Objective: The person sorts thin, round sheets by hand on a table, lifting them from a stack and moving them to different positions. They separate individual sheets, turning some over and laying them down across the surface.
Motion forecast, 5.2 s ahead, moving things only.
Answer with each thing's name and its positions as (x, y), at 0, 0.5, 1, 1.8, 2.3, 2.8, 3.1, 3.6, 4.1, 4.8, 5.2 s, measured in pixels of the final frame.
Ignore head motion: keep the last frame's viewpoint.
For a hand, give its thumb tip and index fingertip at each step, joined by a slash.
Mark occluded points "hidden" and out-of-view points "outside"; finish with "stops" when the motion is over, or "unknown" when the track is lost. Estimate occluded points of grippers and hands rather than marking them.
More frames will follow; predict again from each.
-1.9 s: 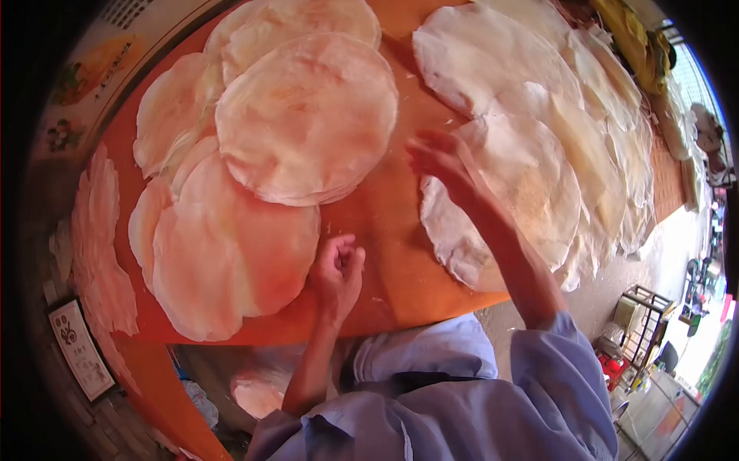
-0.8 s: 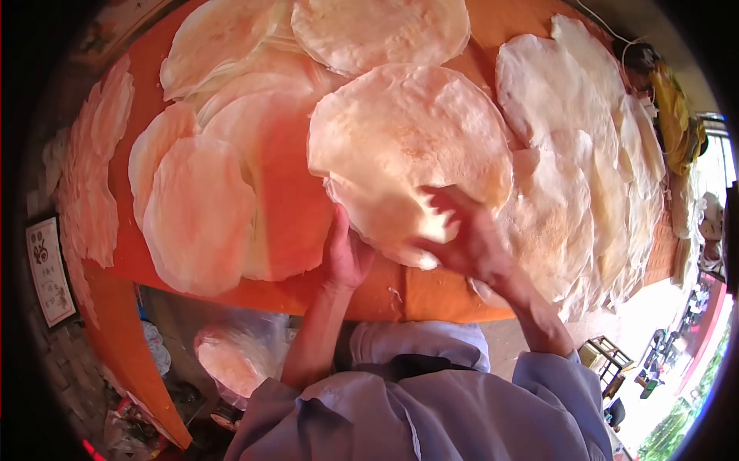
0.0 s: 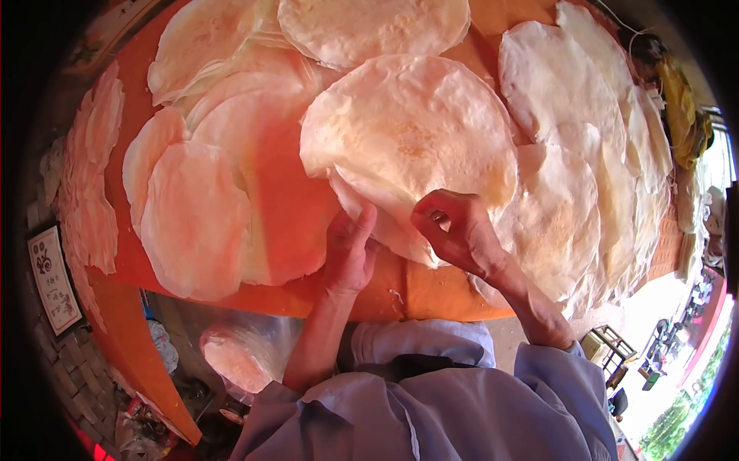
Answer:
thin round sheet stack: (408, 156) (408, 153) (411, 152) (418, 148) (393, 196) (409, 155) (427, 134) (545, 42) (503, 6) stops
thin round sheet: hidden hidden hidden (416, 138) (438, 129) (554, 25) (572, 56) stops
thin round sheet stack: (375, 25) (375, 25) (375, 25) (375, 25) (375, 25) (375, 25) (375, 25) (375, 25) (375, 25) (369, 12) (374, 4)
left hand: (368, 208)/(375, 191) (356, 212)/(363, 193) (389, 234)/(384, 203) (357, 211)/(353, 195) (340, 228)/(339, 215) (340, 222)/(340, 207) (372, 202)/(383, 184) (357, 189)/(370, 183) (360, 206)/(367, 198) (352, 220)/(357, 211) (342, 230)/(348, 221)
right hand: (419, 219)/(422, 217) (399, 225)/(404, 212) (411, 244)/(414, 214) (392, 224)/(402, 213) (509, 100)/(501, 110) (642, 59)/(639, 61) (431, 206)/(422, 159) unknown

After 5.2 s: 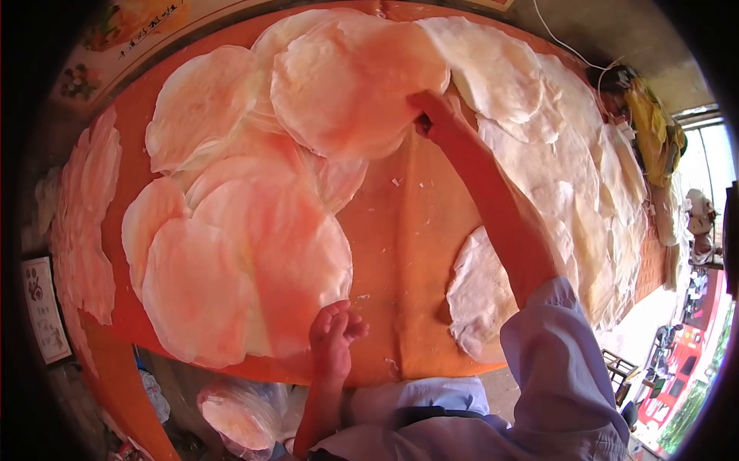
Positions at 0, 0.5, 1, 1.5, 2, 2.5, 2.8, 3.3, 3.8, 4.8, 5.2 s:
thin round sheet stack: (360, 86) (360, 174) (399, 319) (412, 312) (407, 292) (405, 289) (404, 287) (371, 322) (361, 294) (334, 328) (339, 295)
thin round sheet: hidden hidden hidden hidden hidden hidden hidden (399, 249) (518, 189) (513, 195) (513, 195)
thin round sheet: hidden hidden hidden hidden hidden hidden hidden hidden hidden (392, 287) (528, 331)
left hand: (343, 314)/(347, 305) (318, 281)/(353, 270) (309, 318)/(337, 290) (368, 334)/(364, 294) (367, 331)/(357, 298) (373, 332)/(366, 304) (373, 337)/(367, 310) (334, 333)/(325, 305) (301, 356)/(296, 325) (287, 347)/(283, 320) (271, 345)/(277, 327)
right hand: (410, 96)/(413, 101) (558, 49)/(510, 23) (499, 293)/(500, 276) (404, 345)/(408, 333) (391, 342)/(396, 338) (393, 341)/(397, 341) (392, 339)/(397, 341) (423, 312)/(426, 306) (589, 216)/(610, 204) (438, 326)/(432, 326) (555, 334)/(552, 333)

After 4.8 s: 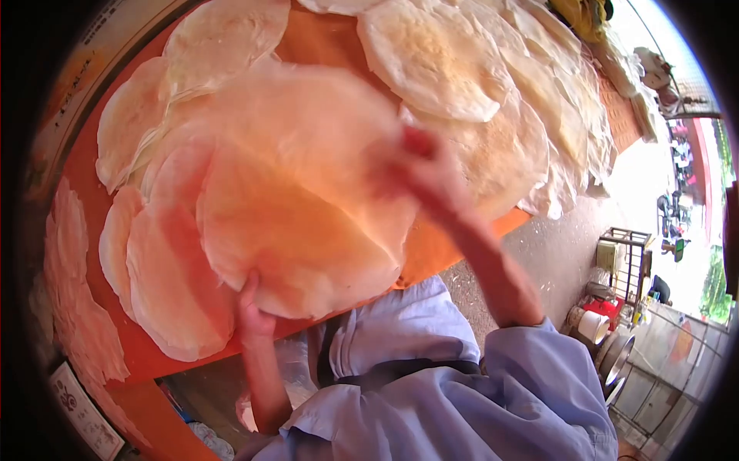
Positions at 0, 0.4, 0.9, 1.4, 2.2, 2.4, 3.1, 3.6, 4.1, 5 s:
thin round sheet stack: (298, 236) (293, 216) (292, 210) (295, 208) (270, 224) (275, 217) (260, 236) (250, 237) (263, 187) (422, 128)
thin round sheet: (318, 138) (495, 146) (470, 204) (470, 204) (470, 204) (470, 204) (470, 204) hidden hidden hidden
thin round sheet: hidden hidden hidden (304, 189) (448, 96) (426, 42) stops
thin round sheet: hidden hidden hidden hidden hidden hidden (219, 223) (416, 142) (450, 139) (450, 139)
left hand: (256, 272)/(248, 252) (246, 285)/(251, 269) (259, 277)/(259, 249) (258, 273)/(260, 254) (216, 290)/(212, 266) (244, 278)/(246, 254) (224, 281)/(224, 270) (176, 297)/(177, 273) (284, 218)/(306, 193) (222, 260)/(223, 249)
right hand: (375, 148)/(372, 155) (541, 176)/(539, 177) (542, 196)/(575, 182) (292, 261)/(299, 258) (488, 120)/(514, 107) (270, 279)/(276, 248) (250, 273)/(245, 250) (500, 149)/(502, 154) (313, 260)/(325, 195) (507, 130)/(496, 122)

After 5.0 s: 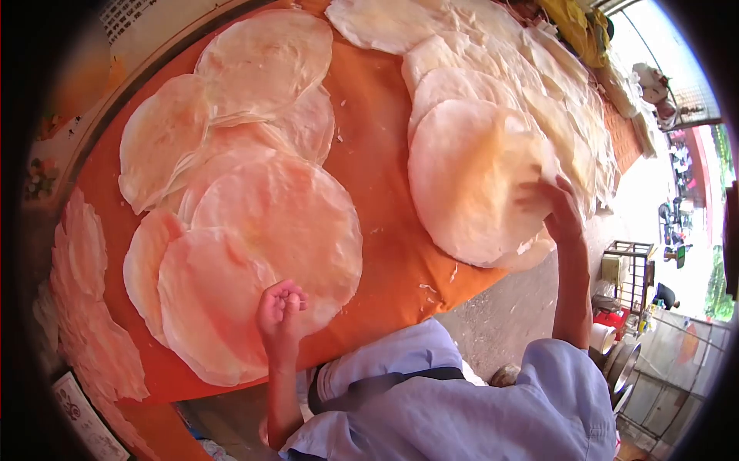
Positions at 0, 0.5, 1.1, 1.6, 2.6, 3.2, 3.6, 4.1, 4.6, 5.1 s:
thin round sheet stack: (483, 182) (460, 204) stops
thin round sheet stack: (263, 63) (263, 63) (263, 63) (264, 68) (275, 222) (262, 232) (284, 248) (278, 225) (277, 232) (274, 240)
thin round sheet: hidden hidden hidden hidden hidden hidden (300, 128) (381, 83) stops
thin round sheet: hidden hidden hidden hidden hidden hidden hidden hidden (255, 210) (342, 50)
left hand: (292, 293)/(291, 282) (317, 297)/(316, 289) (300, 302)/(300, 297) (293, 295)/(291, 288) (227, 293)/(242, 261) (225, 318)/(234, 280) (251, 312)/(251, 292) (236, 300)/(237, 272) (250, 291)/(241, 276) (235, 311)/(241, 289)
right hand: (542, 180)/(531, 171) (506, 274)/(512, 284) (327, 72)/(329, 76) (290, 60)/(302, 66) (336, 172)/(333, 135) (293, 287)/(277, 274) (364, 89)/(362, 95) (320, 210)/(323, 183) (275, 276)/(274, 264) outside

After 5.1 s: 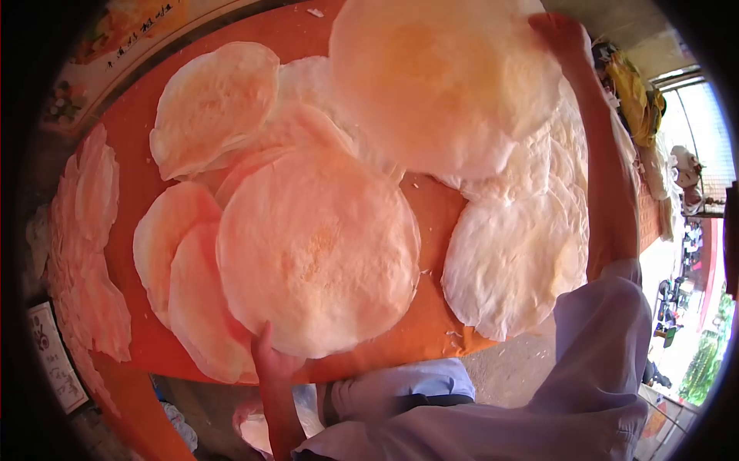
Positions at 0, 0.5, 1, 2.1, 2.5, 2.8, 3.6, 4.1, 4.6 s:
thin round sheet stack: (318, 254) (314, 248) (313, 258) (469, 97) (490, 119) stops
thin round sheet: hidden hidden (395, 86) (392, 62) (391, 54) stops
thin round sheet stack: (330, 247) (330, 247) (330, 247) (330, 247) (330, 247) (337, 243) (404, 368) (420, 313) (286, 289)
left hand: (267, 323)/(274, 298) (302, 313)/(289, 287) (274, 336)/(261, 309) (268, 340)/(270, 325) (258, 349)/(260, 337) (255, 366)/(257, 355) (241, 371)/(246, 363) (235, 376)/(246, 361) (232, 376)/(252, 345)
right hand: (526, 21)/(535, 24) (339, 302)/(329, 282) outside/(466, 2) (560, 132)/(556, 132) (406, 236)/(417, 212) (372, 244)/(382, 234) unknown

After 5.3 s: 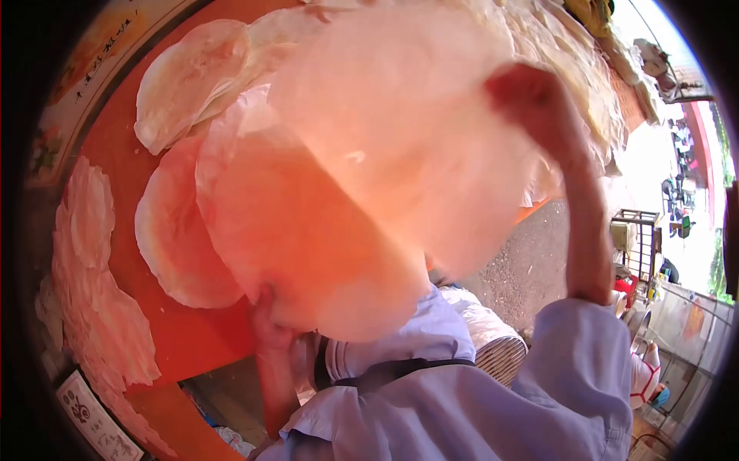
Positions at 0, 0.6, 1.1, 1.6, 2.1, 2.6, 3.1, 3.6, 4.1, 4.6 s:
thin round sheet stack: (318, 242) (322, 227) (319, 234) (307, 218) (295, 231) (287, 225) (282, 228) (244, 83) (351, 133) (450, 116)
thin round sheet: (404, 127) (516, 114) (498, 143) (498, 143) (467, 141) (513, 141) (524, 118) (524, 118) (524, 118) hidden
thin round sheet: hidden hidden (322, 203) (441, 41) (389, 47) (389, 47) (412, 51) (447, 50) (447, 50) hidden
left hand: (262, 287)/(272, 269) (275, 309)/(272, 272) (303, 276)/(300, 257) (254, 296)/(247, 277) (240, 296)/(233, 271) (239, 277)/(234, 249) (233, 279)/(222, 250) outside (302, 197)/(301, 190) (236, 278)/(228, 271)
right hand: (493, 90)/(488, 91) (455, 223)/(453, 194) (370, 238)/(376, 240) outside (487, 156)/(483, 130) (532, 135)/(543, 113) (490, 36)/(488, 42) (511, 78)/(524, 74) (445, 118)/(439, 128) (533, 98)/(540, 102)

